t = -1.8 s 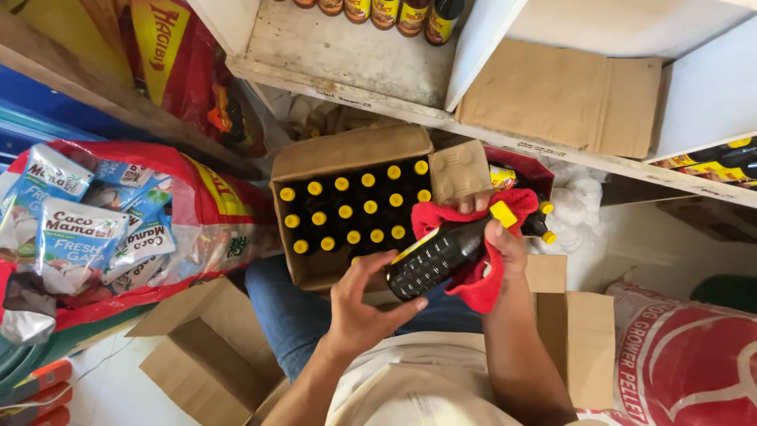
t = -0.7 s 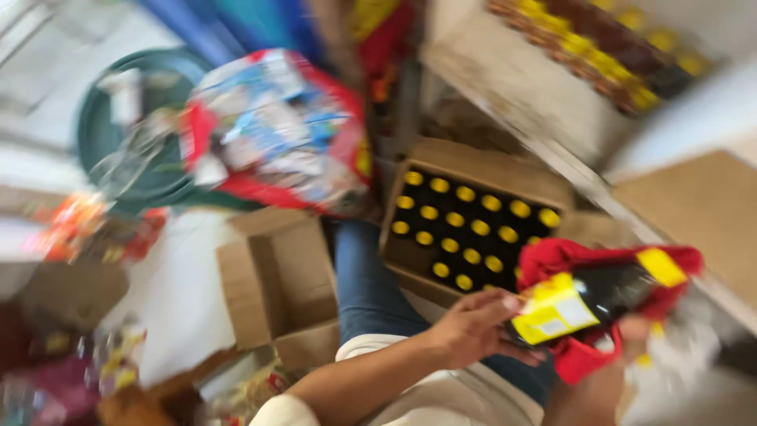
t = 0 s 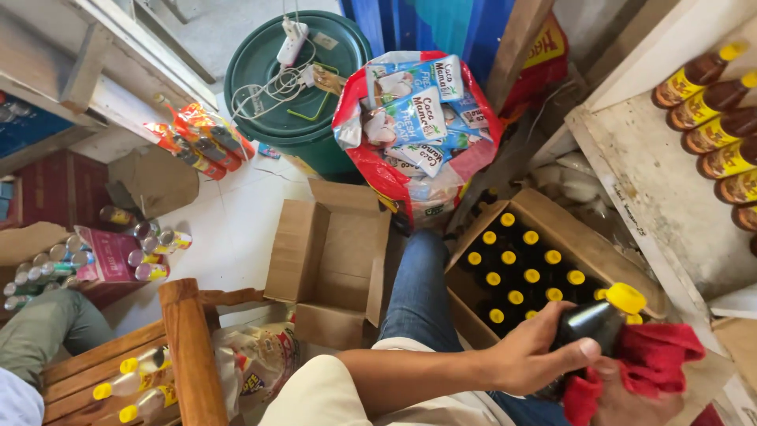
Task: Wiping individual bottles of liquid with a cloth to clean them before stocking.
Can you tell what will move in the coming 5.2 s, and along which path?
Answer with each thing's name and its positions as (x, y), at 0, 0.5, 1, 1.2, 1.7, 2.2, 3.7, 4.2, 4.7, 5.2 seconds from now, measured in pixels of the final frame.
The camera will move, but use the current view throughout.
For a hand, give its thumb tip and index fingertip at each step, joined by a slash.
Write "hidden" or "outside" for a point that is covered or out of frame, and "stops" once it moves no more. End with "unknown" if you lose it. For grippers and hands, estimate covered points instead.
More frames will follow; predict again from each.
red cloth: (645, 361) (575, 346) (661, 349) (612, 342) (618, 332) (572, 368) (546, 391) (637, 371) (602, 322) (566, 356)
dark sauce bottle with yellow cap: (585, 334) (573, 294) (597, 345) (586, 319) (569, 329) (562, 320) (591, 352) (539, 302) (539, 382) (537, 331)
left hand: (595, 354)/(581, 318) (578, 292)/(573, 281) (599, 342)/(594, 316) (577, 304)/(582, 296) (565, 299)/(578, 298) (581, 303)/(591, 296) (612, 389)/(602, 337) (548, 270)/(551, 271) (549, 326)/(558, 335) (548, 287)/(551, 298)
right hand: (602, 351)/(624, 343) (539, 359)/(603, 317) (670, 367)/(645, 335) (584, 350)/(630, 328) (623, 332)/(639, 311) (567, 367)/(587, 353) (579, 401)/(574, 373) (644, 373)/(636, 357) (585, 331)/(606, 332) (558, 363)/(584, 356)

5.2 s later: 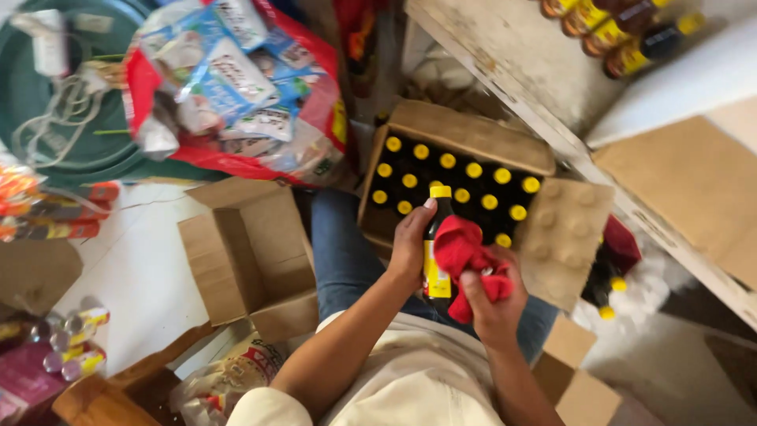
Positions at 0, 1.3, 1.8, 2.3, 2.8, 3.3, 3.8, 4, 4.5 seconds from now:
red cloth: (468, 260) (483, 95) (484, 137) (485, 177) (486, 217) (445, 277) (518, 239) (471, 211) (551, 211)
dark sauce bottle with yellow cap: (439, 251) (405, 45) hidden hidden hidden hidden hidden hidden hidden
dark sauce bottle with yellow cap: (380, 198) hidden (370, 186) (370, 188) (370, 178) (424, 230) (432, 226) (443, 242) (462, 262)
left hand: (430, 205)/(439, 212) (406, 161)/(385, 128) (375, 187)/(367, 167) (370, 196)/(366, 175) (365, 181)/(358, 163) (403, 195)/(406, 182) (424, 218)/(433, 198) (436, 230)/(441, 199) (451, 256)/(463, 228)
right hand: (465, 271)/(482, 250) (465, 88)/(472, 69) unknown

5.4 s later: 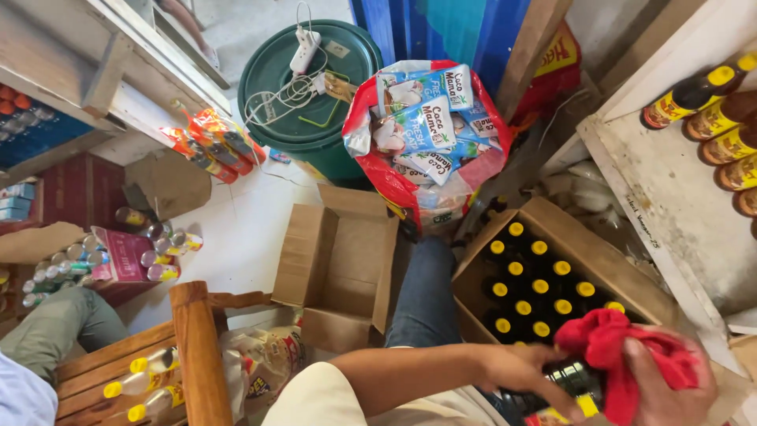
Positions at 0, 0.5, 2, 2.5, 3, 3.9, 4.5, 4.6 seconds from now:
red cloth: (627, 355) (623, 350) (587, 364) (597, 369) (617, 377) (633, 353) (579, 387) (589, 376)
dark sauce bottle with yellow cap: (562, 393) (575, 377) (582, 317) (582, 323) (572, 360) (568, 354) (576, 316) (575, 326)
left hand: (569, 409)/(579, 366) (570, 414)/(563, 355) (559, 298)/(581, 301) (556, 292)/(583, 312) (564, 333)/(577, 329) (564, 315)/(589, 329) (557, 285)/(584, 279) (562, 305)/(584, 289)
right hand: (632, 345)/(649, 340) (637, 342)/(659, 341) (548, 359)/(574, 353) (562, 352)/(591, 352) (597, 355)/(624, 354) (616, 331)/(645, 331) (636, 382)/(606, 332) (644, 384)/(613, 334)

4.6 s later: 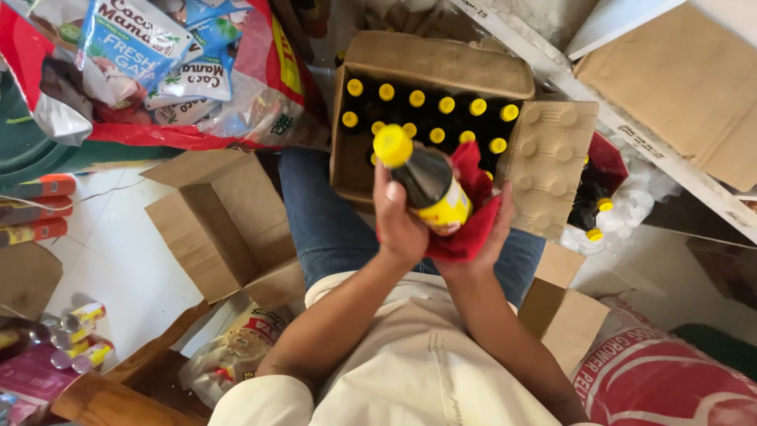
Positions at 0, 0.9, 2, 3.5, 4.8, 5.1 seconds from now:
red cloth: (468, 213) (488, 218) (515, 187) (463, 221) (467, 223) (461, 201)
dark sauce bottle with yellow cap: (427, 185) (427, 184) (438, 223) (426, 177) (411, 182) (402, 188)
left hand: (391, 186)/(411, 144) (379, 165)/(430, 148) (417, 181)/(442, 184) (396, 151)/(429, 153) (357, 144)/(410, 139) (365, 145)/(405, 145)
right hand: (511, 185)/(465, 160) (539, 187)/(487, 185) (536, 196)/(537, 154) (414, 252)/(433, 239) (489, 207)/(479, 184) (408, 256)/(458, 200)

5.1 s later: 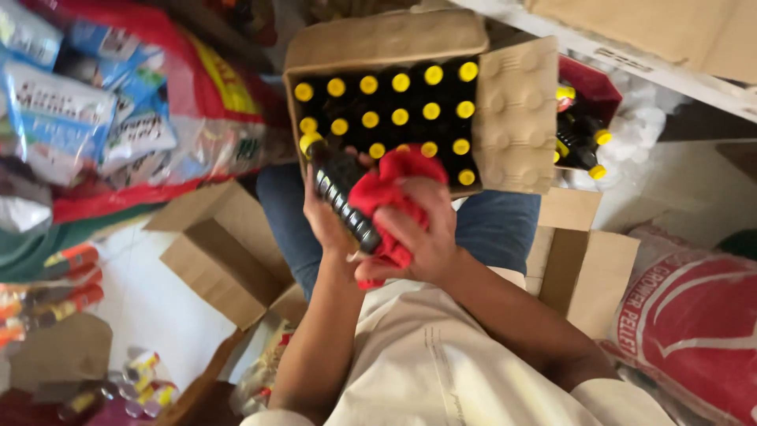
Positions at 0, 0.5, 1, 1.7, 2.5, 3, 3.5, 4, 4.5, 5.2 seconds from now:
red cloth: (396, 201) (418, 200) (414, 201) (413, 204) (430, 179) (420, 192) (412, 171) (419, 185) (393, 199) (420, 173)
dark sauce bottle with yellow cap: (343, 199) (348, 187) (349, 180) (349, 186) (374, 189) (384, 189) (382, 179) (404, 236) (361, 179) (430, 238)
left hand: (303, 162)/(342, 151) (316, 177)/(352, 168) (320, 180)/(355, 170) (320, 186)/(349, 176) (339, 174)/(359, 147) (363, 172)/(381, 155) (353, 174)/(380, 155) (368, 187)/(400, 159) (316, 188)/(353, 152) (468, 252)/(432, 203)
right hand: (359, 270)/(390, 203) (350, 287)/(381, 226) (360, 283)/(388, 218) (345, 275)/(363, 235) (463, 161)/(421, 147) (413, 187)/(422, 180) (397, 217)/(407, 168) (408, 183)/(433, 154) (372, 243)/(404, 178) (475, 197)/(421, 193)

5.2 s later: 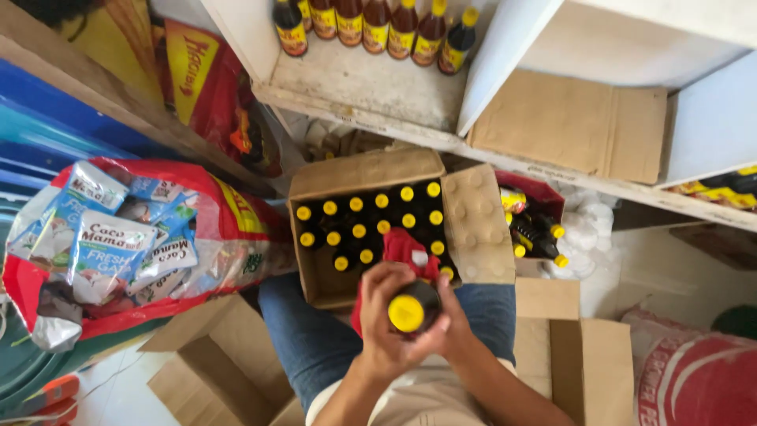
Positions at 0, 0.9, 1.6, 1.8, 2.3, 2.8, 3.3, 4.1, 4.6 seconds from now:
red cloth: (402, 254) (416, 273) (420, 312) (406, 283) (420, 305) (416, 309) stops
dark sauce bottle with yellow cap: (413, 308) (396, 308) (381, 308) (380, 311) (375, 306) stops
left hand: (442, 315)/(404, 274) (431, 311)/(385, 285) (418, 302)/(373, 281) (420, 304)/(375, 284) (412, 299)/(369, 279) (410, 296)/(365, 276) stops
right hand: (450, 271)/(405, 271) (420, 297)/(407, 267) (408, 300)/(396, 280) (407, 299)/(394, 275) (401, 296)/(392, 280) stops

